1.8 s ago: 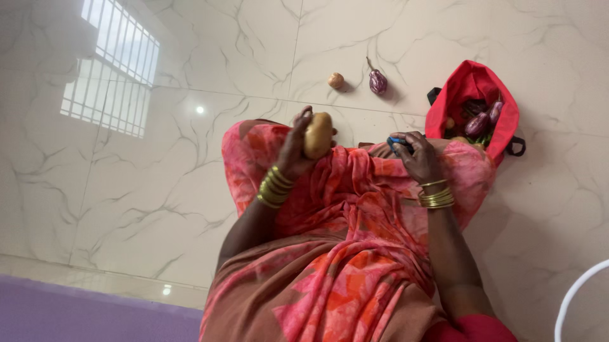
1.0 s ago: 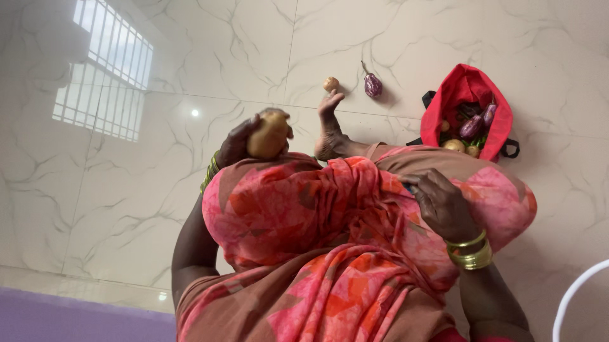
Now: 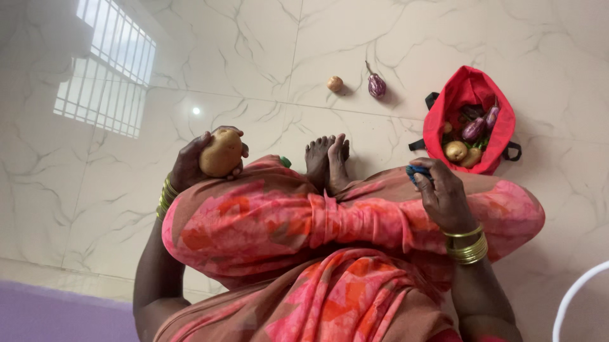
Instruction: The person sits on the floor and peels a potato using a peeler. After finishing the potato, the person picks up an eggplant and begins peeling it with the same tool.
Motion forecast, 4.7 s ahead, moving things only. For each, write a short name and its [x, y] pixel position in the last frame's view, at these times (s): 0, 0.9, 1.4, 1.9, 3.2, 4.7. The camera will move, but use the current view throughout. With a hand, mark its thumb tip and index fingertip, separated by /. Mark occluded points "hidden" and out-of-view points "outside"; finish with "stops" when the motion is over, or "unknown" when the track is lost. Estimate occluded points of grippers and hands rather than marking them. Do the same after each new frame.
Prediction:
large oval potato: [221, 153] [359, 22] [357, 57] [349, 68] [349, 58] [361, 54]
small blue peeler: [418, 172] [386, 89] [371, 50] [364, 69] [343, 65] [357, 53]
left hand: [205, 132]/[238, 135] outside/[365, 3] [345, 35]/[362, 41] [334, 50]/[354, 54] [337, 45]/[353, 50] [350, 34]/[367, 40]

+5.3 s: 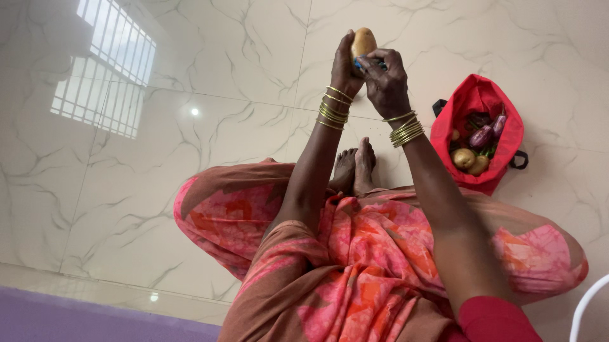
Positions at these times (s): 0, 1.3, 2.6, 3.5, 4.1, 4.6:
large oval potato: [363, 49] [361, 49] [366, 45] [359, 45] [378, 64] [364, 47]
small blue peeler: [362, 65] [369, 57] [384, 53] [368, 59] [384, 48] [373, 55]
left hand: [350, 31]/[367, 37] [345, 32]/[364, 37] [351, 25]/[370, 30] [345, 27]/[362, 32] [377, 35]/[386, 43] [358, 31]/[365, 34]
right hand: [365, 68]/[362, 56] [371, 61]/[371, 50] [382, 56]/[382, 43] [369, 63]/[368, 50] [387, 53]/[387, 40] [374, 59]/[374, 46]

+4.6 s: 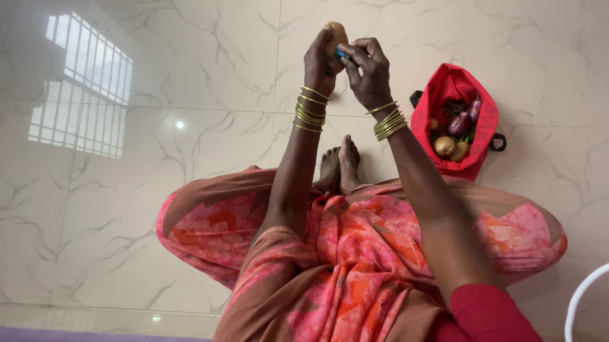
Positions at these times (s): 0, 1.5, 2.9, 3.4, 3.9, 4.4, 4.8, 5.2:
large oval potato: [334, 46] [347, 52] [332, 43] [348, 57] [331, 43] [338, 37] [350, 55] [332, 43]
small blue peeler: [342, 53] [363, 36] [329, 58] [362, 38] [345, 48] [333, 59] [366, 38] [329, 62]
left hand: [325, 31]/[333, 33] [340, 32]/[354, 26] [315, 23]/[335, 27] [342, 32]/[358, 33] [317, 21]/[341, 14] [318, 18]/[343, 20] [336, 22]/[363, 30] [302, 25]/[337, 24]
right hand: [343, 57]/[342, 44] [361, 41]/[360, 30] [330, 65]/[326, 53] [362, 40]/[361, 29] [343, 52]/[342, 41] [333, 63]/[329, 49] [364, 42]/[363, 33] [331, 73]/[320, 61]

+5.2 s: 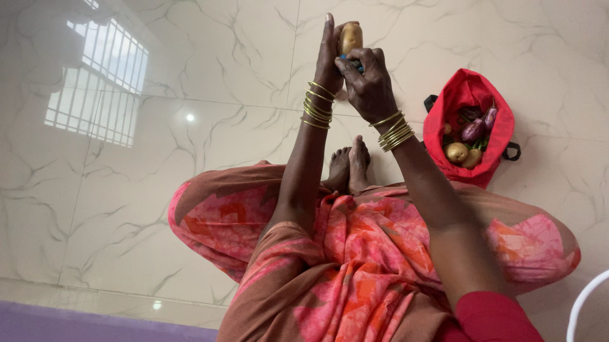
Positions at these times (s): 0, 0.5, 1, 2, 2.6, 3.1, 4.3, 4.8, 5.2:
large oval potato: [351, 42] [365, 63] [354, 43] [354, 37] [362, 54] [349, 36] [352, 39] [366, 50] [353, 37]
small blue peeler: [347, 60] [375, 43] [371, 46] [354, 55] [373, 40] [349, 54] [347, 62] [383, 37] [347, 63]
left hand: [323, 21]/[357, 23] [358, 25]/[384, 37] [346, 23]/[366, 13] [341, 19]/[354, 21] [360, 28]/[371, 31] [334, 20]/[352, 26] [339, 22]/[355, 30] [359, 28]/[376, 35] [342, 22]/[354, 27]
right hand: [348, 71]/[339, 58] [374, 43]/[373, 33] [367, 48]/[366, 38] [358, 59]/[353, 47] [374, 42]/[372, 31] [352, 63]/[345, 51] [348, 74]/[336, 60] [381, 41]/[381, 29] [348, 69]/[340, 55]

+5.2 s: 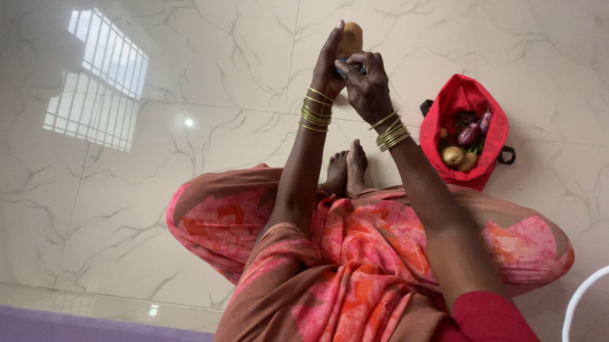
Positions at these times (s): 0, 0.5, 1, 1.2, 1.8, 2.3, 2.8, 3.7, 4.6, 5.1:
large oval potato: [349, 44] [366, 57] [345, 44] [354, 42] [356, 50] [352, 44] [360, 55] [363, 58] [355, 55] [347, 49]
small blue peeler: [344, 68] [386, 39] [337, 72] [344, 64] [370, 47] [348, 63] [373, 46] [383, 40] [359, 55] [355, 61]
left hand: [338, 28]/[351, 34] [358, 35]/[367, 41] [330, 25]/[345, 34] [340, 24]/[354, 33] [346, 28]/[364, 37] [339, 25]/[359, 33] [354, 33]/[366, 38] [359, 36]/[372, 37] [347, 29]/[365, 38] [337, 23]/[350, 29]
right hand: [344, 74]/[337, 60] [384, 43]/[388, 36] [340, 81]/[333, 69] [349, 73]/[343, 59] [365, 52]/[366, 42] [351, 70]/[346, 57] [370, 49]/[370, 39] [379, 42]/[380, 31] [359, 58]/[358, 46] [355, 65]/[353, 52]

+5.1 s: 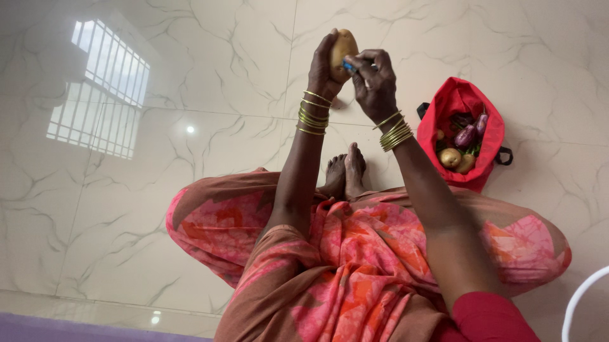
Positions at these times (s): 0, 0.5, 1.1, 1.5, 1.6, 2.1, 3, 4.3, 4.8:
large oval potato: [343, 54] [351, 61] [347, 57] [344, 54] [344, 54] [356, 59] [348, 56] [355, 60] [346, 57]
small blue peeler: [349, 66] [356, 60] [362, 56] [357, 55] [348, 61] [375, 46] [361, 58] [366, 51] [358, 55]
left hand: [332, 30]/[345, 36] [344, 34]/[363, 42] [341, 34]/[353, 38] [336, 32]/[345, 36] [335, 31]/[346, 38] [348, 33]/[362, 40] [340, 36]/[347, 37] [348, 37]/[355, 41] [338, 33]/[345, 38]
right hand: [350, 70]/[347, 58] [357, 62]/[355, 52] [355, 61]/[363, 50] [356, 62]/[358, 53] [351, 65]/[351, 56] [371, 51]/[374, 41] [352, 63]/[361, 54] [367, 55]/[368, 48] [358, 63]/[362, 53]

